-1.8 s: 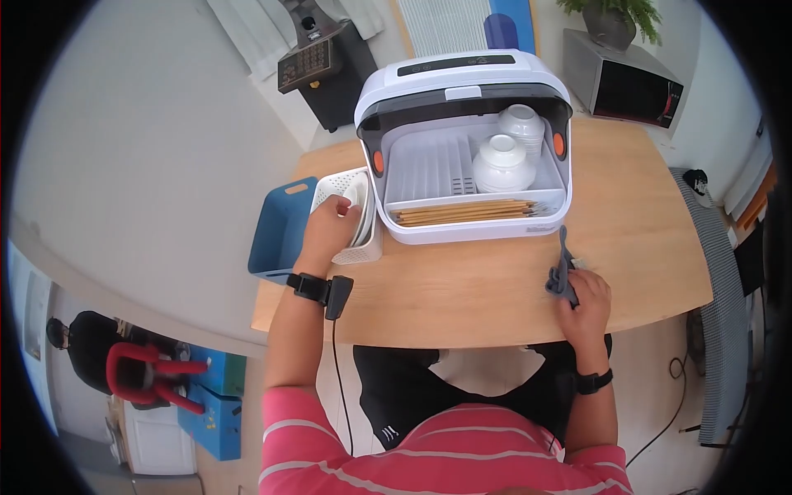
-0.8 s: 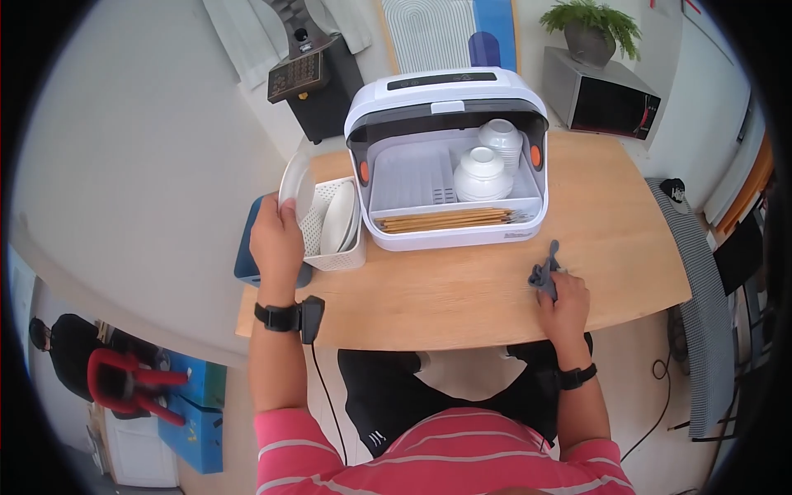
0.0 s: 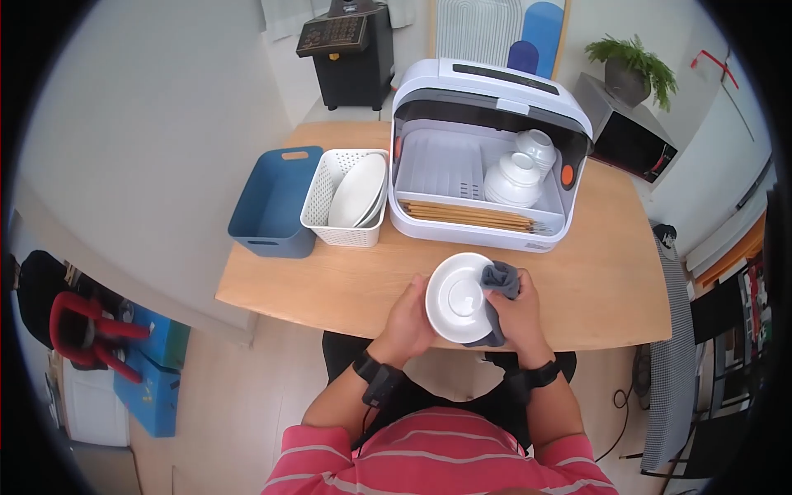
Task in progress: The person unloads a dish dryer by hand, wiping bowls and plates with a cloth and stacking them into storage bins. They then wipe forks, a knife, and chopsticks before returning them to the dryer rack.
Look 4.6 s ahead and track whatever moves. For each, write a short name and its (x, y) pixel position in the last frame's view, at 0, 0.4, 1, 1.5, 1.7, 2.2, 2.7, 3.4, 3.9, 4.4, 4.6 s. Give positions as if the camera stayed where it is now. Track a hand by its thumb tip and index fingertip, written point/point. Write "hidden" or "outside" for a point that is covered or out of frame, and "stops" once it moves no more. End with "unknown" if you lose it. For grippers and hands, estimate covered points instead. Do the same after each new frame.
gray cloth: (499, 290) (464, 271) (489, 284) (515, 285) (564, 293) (572, 299) (574, 298) (573, 298) (573, 298) (568, 299) (567, 299)
small white saucer: (464, 297) (441, 308) (456, 302) (472, 307) (457, 274) (469, 152) (470, 151) (471, 147) (484, 156) (481, 163) (481, 163)
left hand: (422, 280)/(447, 268) (412, 271)/(450, 269) (424, 278)/(455, 276) (456, 327)/(466, 294) (440, 289)/(440, 254) (463, 158)/(462, 135) (470, 164)/(462, 139) (472, 160)/(459, 132) (490, 186)/(472, 136) (451, 164)/(445, 141) (377, 173)/(361, 161)
right hand: (486, 290)/(496, 275) (434, 286)/(445, 261) (487, 304)/(490, 279) (517, 298)/(526, 278) (559, 303)/(572, 287) (567, 314)/(581, 296) (567, 313)/(582, 296) (566, 313)/(582, 296) (566, 311)/(582, 296) (564, 313)/(577, 296) (562, 313)/(575, 296)

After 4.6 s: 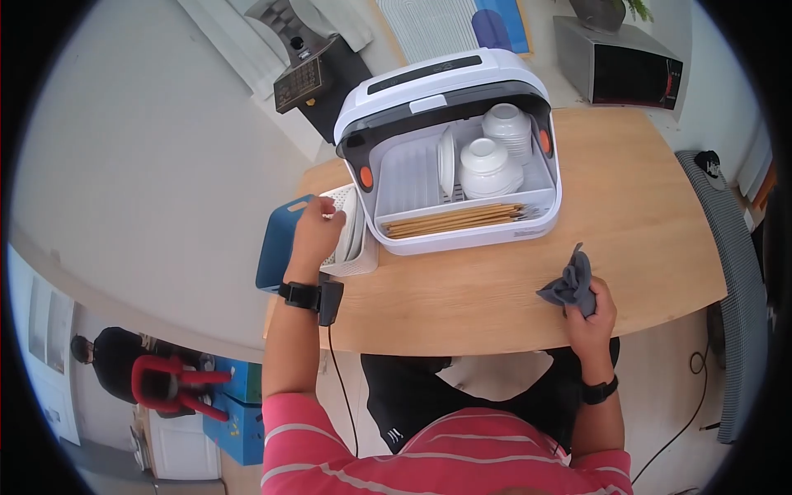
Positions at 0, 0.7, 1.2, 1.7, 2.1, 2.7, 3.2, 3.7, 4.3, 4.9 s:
gray cloth: (572, 285) (572, 284) (571, 284) (531, 283) (513, 281) (439, 275) (487, 291) (530, 268) (592, 285) (592, 284)
round white plate: (346, 225) (351, 215) (332, 216) (426, 269) (476, 292) (443, 306) (439, 304) (453, 307) (404, 236) (407, 152)
left hand: (342, 211)/(332, 203) (354, 229)/(345, 234) (323, 224)/(319, 226) (404, 315)/(409, 310) (398, 319)/(403, 286) (380, 297)/(422, 280) (375, 297)/(426, 279) (414, 321)/(438, 295) (379, 264)/(384, 221) (402, 158)/(396, 134)
right hand: (570, 301)/(580, 279) (571, 297)/(580, 274) (573, 295)/(580, 274) (567, 258)/(531, 247) (494, 284)/(500, 261) (394, 313)/(407, 282) (473, 318)/(478, 294) (535, 271)/(545, 251) (591, 296)/(607, 278) (592, 297)/(607, 279)

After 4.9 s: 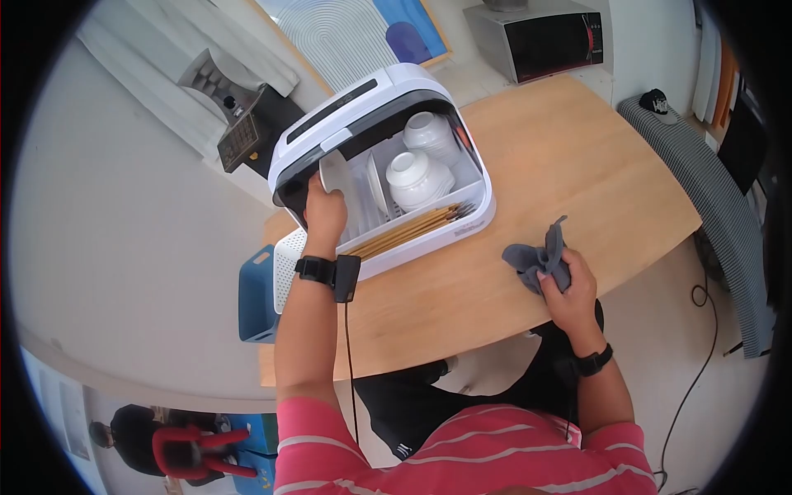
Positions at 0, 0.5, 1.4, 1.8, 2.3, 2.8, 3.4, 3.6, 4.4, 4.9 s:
gray cloth: (541, 260) (538, 260) (539, 261) (539, 261) (538, 264) (453, 285) (439, 311) (422, 285) (400, 306) (480, 262)
pale blue square plate: (309, 265) (309, 265) (309, 265) (308, 253) (278, 261) (405, 311) (399, 322) (403, 323) (388, 323) (391, 324)
left hand: (333, 193)/(324, 171) (356, 189)/(337, 168) (305, 252)/(296, 241) (317, 266)/(313, 272) (275, 289)/(277, 286) (385, 362)/(391, 352) (349, 337)/(381, 314) (346, 331)/(382, 309) (339, 334)/(373, 309) (368, 352)/(375, 316)
right hand: (544, 272)/(555, 251) (543, 272)/(553, 251) (546, 272)/(555, 248) (545, 271)/(555, 246) (548, 261)/(551, 244) (444, 269)/(433, 263) (420, 307)/(430, 281) (406, 291)/(414, 263) (408, 367)/(415, 345) (488, 292)/(494, 275)

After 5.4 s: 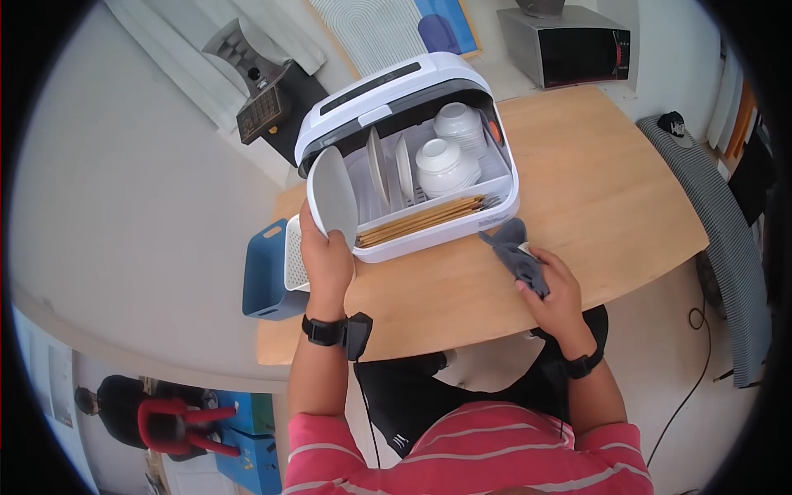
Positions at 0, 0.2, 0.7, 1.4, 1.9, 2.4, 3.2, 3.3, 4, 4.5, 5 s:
gray cloth: (517, 254) (517, 255) (517, 255) (517, 255) (518, 255) (519, 255) (431, 322) (429, 314) (402, 331) (446, 311) (454, 304)
pale blue square plate: (332, 198) (345, 182) (350, 176) (363, 172) stops
left hand: (330, 234)/(318, 191) (342, 216)/(331, 180) (349, 200)/(331, 175) (373, 205)/(355, 188) (374, 203)/(351, 186) (365, 299)/(366, 290) (386, 322)/(400, 315) (386, 319)/(392, 311) (260, 325)/(274, 317) (383, 302)/(372, 282) (416, 293)/(404, 264)
right hand: (522, 286)/(530, 269) (523, 286)/(530, 270) (521, 284)/(529, 268) (520, 284)/(527, 267) (520, 282)/(527, 262) (519, 281)/(525, 263) (420, 306)/(414, 298) (424, 306)/(418, 293) (545, 302)/(540, 287) (493, 274)/(498, 253) (471, 284)/(473, 255)

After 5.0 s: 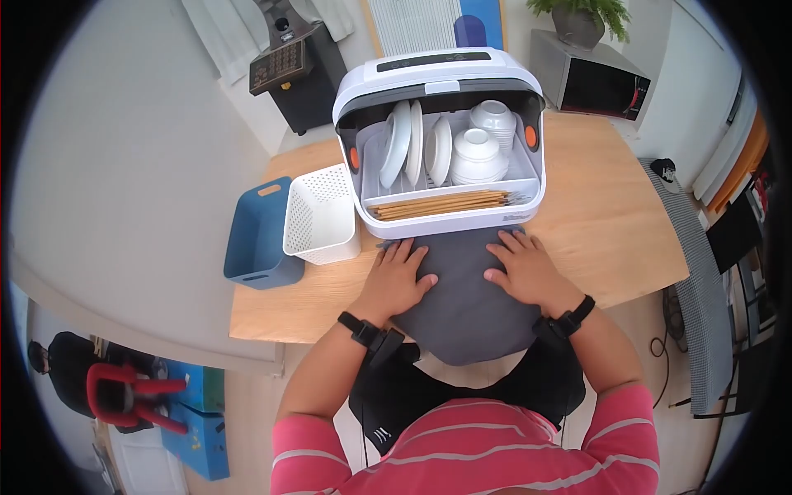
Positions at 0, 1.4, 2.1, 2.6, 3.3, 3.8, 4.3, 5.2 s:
tinted dish dryer lid: (441, 97) (441, 97) (441, 97) (441, 97) (441, 97) (441, 97) (436, 91) (445, 148)
left hand: (432, 277)/(420, 246) (408, 281)/(402, 264) (416, 287)/(404, 260) (356, 296)/(356, 292) (358, 302)/(357, 297) (359, 303)/(358, 297) stops
right hand: (490, 275)/(493, 248) (502, 284)/(505, 253) (509, 288)/(511, 254) (569, 264)/(569, 261) (455, 222)/(448, 194) (447, 226)/(443, 200) (439, 126)/(436, 90) (506, 227)/(511, 223)

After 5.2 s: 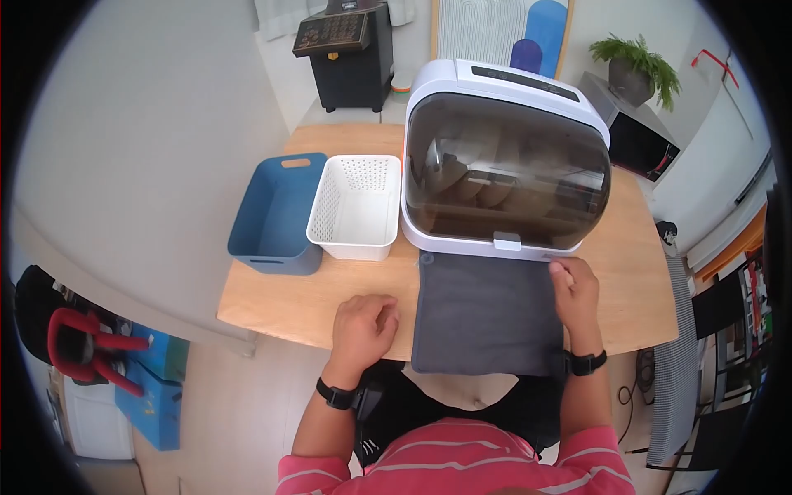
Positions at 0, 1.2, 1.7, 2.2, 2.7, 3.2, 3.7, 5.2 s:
pale blue square plate: (445, 170) (445, 170) (445, 170) (445, 170) (445, 170) (445, 170) (452, 154) (352, 189)
tinted dish dryer lid: (506, 171) (506, 171) (506, 171) (508, 172) (516, 135) (521, 115) stops
right hand: (554, 268)/(557, 264) (601, 301)/(600, 302) (517, 283)/(502, 274) (512, 261)/(500, 254) (544, 196)/(533, 177) (533, 179)/(547, 149) (438, 183)/(443, 175) (395, 227)/(383, 226)

